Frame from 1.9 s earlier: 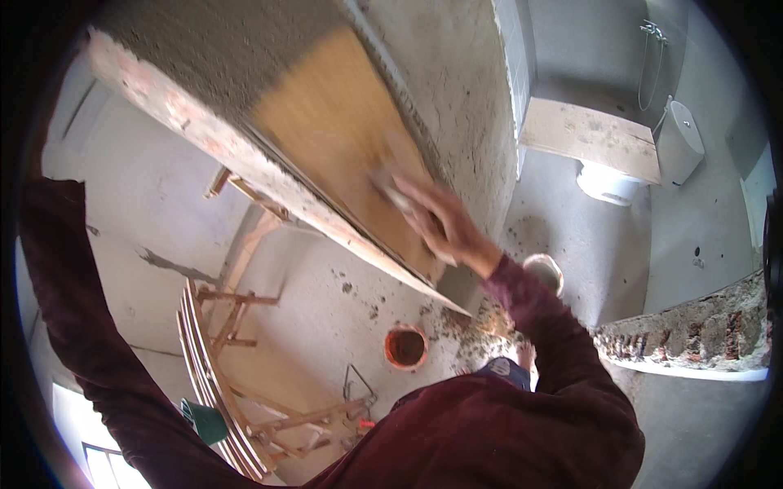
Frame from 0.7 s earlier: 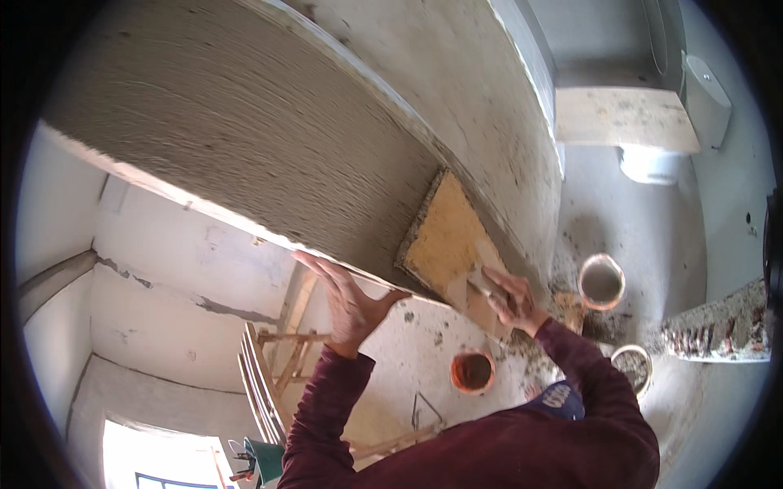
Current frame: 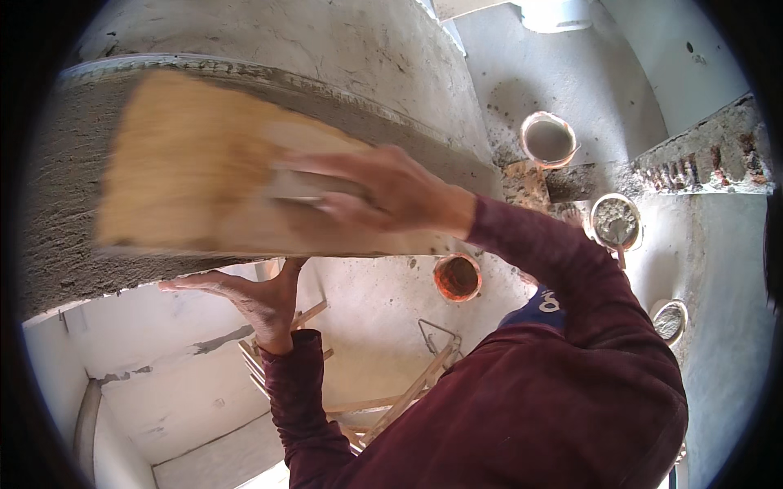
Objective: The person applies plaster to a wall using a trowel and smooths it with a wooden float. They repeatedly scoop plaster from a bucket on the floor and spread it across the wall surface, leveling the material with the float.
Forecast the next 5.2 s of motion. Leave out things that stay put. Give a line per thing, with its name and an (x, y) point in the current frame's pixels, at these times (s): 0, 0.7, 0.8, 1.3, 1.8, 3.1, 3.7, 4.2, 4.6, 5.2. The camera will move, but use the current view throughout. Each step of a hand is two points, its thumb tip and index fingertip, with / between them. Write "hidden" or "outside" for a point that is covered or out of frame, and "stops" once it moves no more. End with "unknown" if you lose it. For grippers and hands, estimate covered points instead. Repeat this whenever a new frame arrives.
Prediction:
wooden plastering float: (263, 177) (304, 175) (342, 160) (245, 185) (222, 172) (232, 173) (375, 180) (501, 219) (514, 293) (502, 323)
left hand: (312, 251)/(179, 278) (309, 251)/(180, 278) (311, 251)/(182, 276) (309, 253)/(192, 263) (315, 252)/(196, 269) (299, 288)/(273, 274) (296, 276)/(262, 268) (517, 301)/(483, 265) (516, 323)/(505, 309) (520, 348)/(507, 337)
right hand: (323, 204)/(293, 164) (377, 203)/(354, 169) (396, 188)/(379, 159) (343, 208)/(311, 170) (312, 190)/(278, 153) (302, 212)/(253, 169) (422, 204)/(399, 172) (506, 262)/(508, 234) (555, 317)/(548, 314) (615, 252)/(619, 249)

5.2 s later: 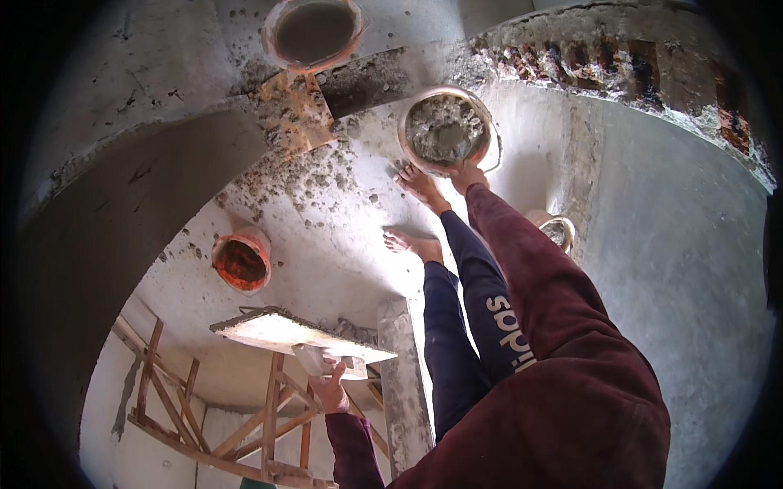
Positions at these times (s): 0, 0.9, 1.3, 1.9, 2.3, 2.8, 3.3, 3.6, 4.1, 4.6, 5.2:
wooden plastering float: (306, 336) (316, 339) (315, 338) (284, 362) (266, 420) (278, 429) (272, 439) (272, 441) (278, 431) (258, 418) hidden
metal trowel with wooden handle: (454, 147) (455, 172) (448, 171) (400, 344) hidden hidden hidden hidden (137, 328) (457, 168) hidden
left hand: (343, 364)/(321, 352) (355, 370)/(337, 361) (353, 367)/(335, 357) (323, 384)/(311, 380) (303, 422)/(284, 417) (315, 428)/(299, 426) (314, 440)/(304, 441) (315, 442)/(306, 443) (307, 438)/(289, 432) (317, 441)/(297, 426) unknown
right hand: (455, 172)/(461, 164) (458, 194)/(461, 196) (456, 203)/(454, 197) (444, 390)/(421, 348) unknown

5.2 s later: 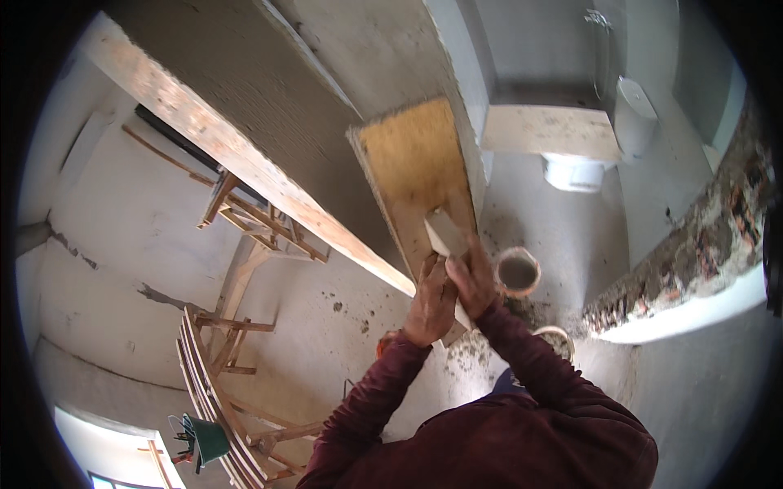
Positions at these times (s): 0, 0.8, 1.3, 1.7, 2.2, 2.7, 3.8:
wooden plastering float: (423, 208) (302, 124) (285, 100) (343, 185) (285, 92) (371, 217) (383, 228)
left hand: (456, 285)/(456, 267) (312, 247)/(251, 206) (317, 233)/(264, 185) (308, 227)/(268, 194) (290, 229)/(263, 217) (316, 231)/(273, 210) (327, 241)/(260, 184)
right hand: (449, 263)/(458, 238) (334, 160)/(349, 147) (298, 133)/(313, 121) (373, 220)/(383, 205) (260, 104)/(274, 100) (399, 246)/(405, 229) (403, 249)/(405, 231)

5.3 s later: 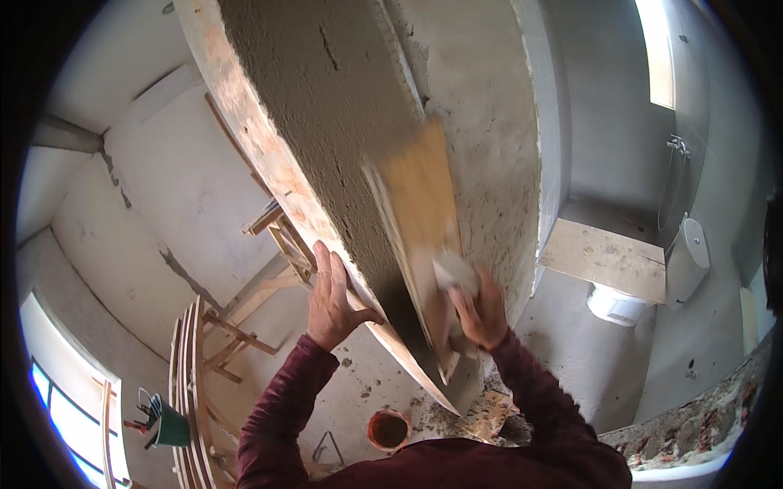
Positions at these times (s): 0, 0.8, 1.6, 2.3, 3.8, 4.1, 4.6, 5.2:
wooden plastering float: (425, 251) (350, 140) (403, 222) (408, 258) (411, 329) (443, 370) (445, 363) (443, 353)
left hand: (378, 320)/(333, 250) (382, 322)/(340, 254) (381, 321)/(340, 255) (386, 322)/(344, 255) (341, 305)/(301, 248) (366, 311)/(320, 260) (382, 325)/(344, 267) (356, 295)/(334, 258)
right hand: (452, 290)/(467, 271) (386, 178)/(406, 158) (421, 253)/(434, 232) (429, 294)/(443, 268) (417, 362)/(433, 354) (447, 386)/(453, 381) (451, 374)/(453, 371) (443, 368)/(445, 362)

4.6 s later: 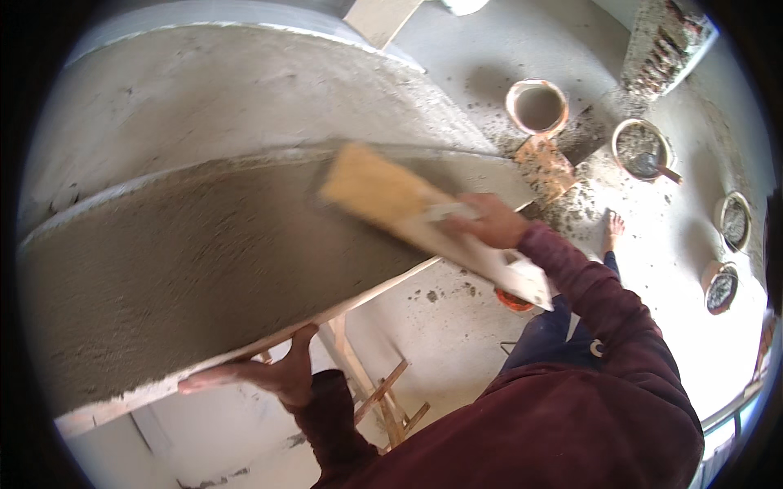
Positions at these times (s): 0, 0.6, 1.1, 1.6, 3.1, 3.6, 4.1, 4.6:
wooden plastering float: (431, 222) (408, 225) (432, 215) (464, 210) (497, 239) (518, 235) (473, 236) (537, 174)
left hand: (316, 320)/(193, 372) (278, 334)/(184, 379) (263, 360)/(190, 389) (266, 358)/(189, 389) (255, 365)/(195, 382) (256, 360)/(200, 374) (256, 363)/(206, 386) (377, 351)/(286, 360)
right hand: (449, 222)/(450, 213) (428, 236)/(428, 223) (453, 226)/(456, 217) (469, 213)/(473, 210) (501, 225)/(502, 230) (512, 203)/(524, 217) (485, 246)/(475, 230) (544, 182)/(555, 179)

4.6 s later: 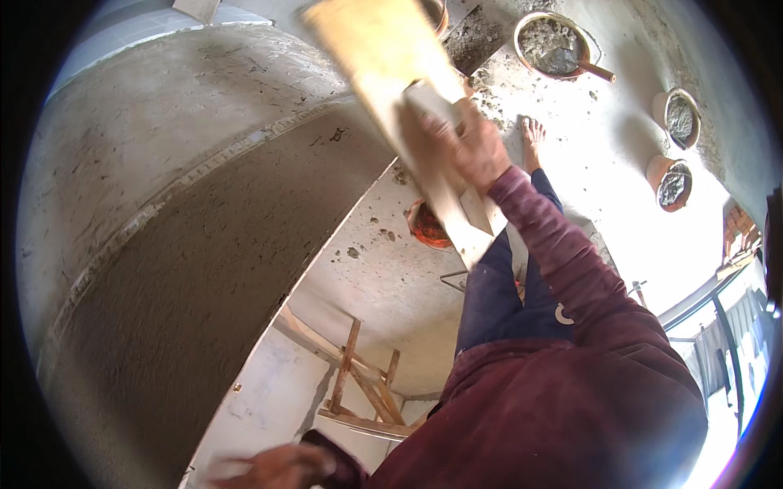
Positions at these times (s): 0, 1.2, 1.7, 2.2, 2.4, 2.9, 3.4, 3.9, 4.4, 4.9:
wooden plastering float: (414, 110) (427, 312) (425, 297) (424, 307) (421, 303) (422, 295) (418, 286) (419, 285) (420, 291) (416, 300)
metal trowel with wooden handle: (571, 62) (571, 62) (571, 62) (571, 62) (568, 64) (579, 53) (560, 71) (556, 80) (516, 108) (411, 158)
left hand: (274, 435)/(207, 479) (437, 334)/(423, 311) (434, 324)/(420, 308) (427, 338)/(418, 314) (426, 336)/(411, 316) (426, 332)/(410, 313) (423, 322)/(409, 308) (425, 323)/(408, 304) stops
right hand: (425, 121)/(444, 107) (362, 139)/(347, 139) (376, 134)/(353, 130) (535, 88)/(536, 84) (591, 80)/(587, 68) (602, 79)/(602, 75) (570, 90)/(574, 94) (564, 109)/(567, 106) (526, 171)/(527, 150) (440, 174)/(434, 179)

